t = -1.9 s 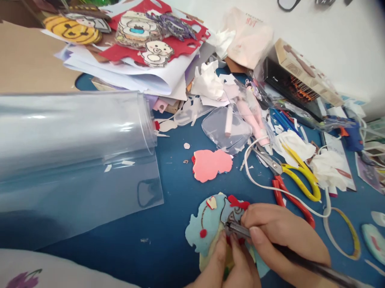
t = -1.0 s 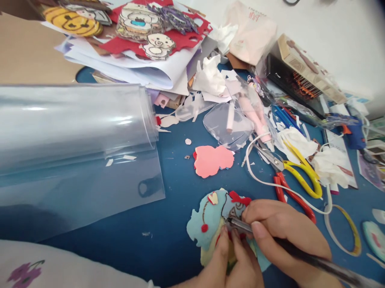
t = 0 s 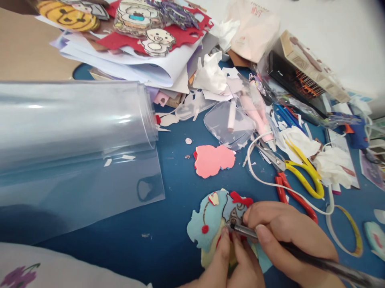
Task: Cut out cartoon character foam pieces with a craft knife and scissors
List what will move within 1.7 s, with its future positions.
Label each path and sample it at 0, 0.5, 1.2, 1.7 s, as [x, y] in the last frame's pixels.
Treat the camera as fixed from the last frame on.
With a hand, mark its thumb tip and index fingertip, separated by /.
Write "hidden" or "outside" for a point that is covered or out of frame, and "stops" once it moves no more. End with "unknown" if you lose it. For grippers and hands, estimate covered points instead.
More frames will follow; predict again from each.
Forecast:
left hand: [235, 249]/[246, 244] [230, 257]/[244, 244] [228, 256]/[243, 245] unknown
right hand: [259, 220]/[266, 247] [261, 220]/[268, 244] [262, 217]/[267, 242] [258, 220]/[254, 242]

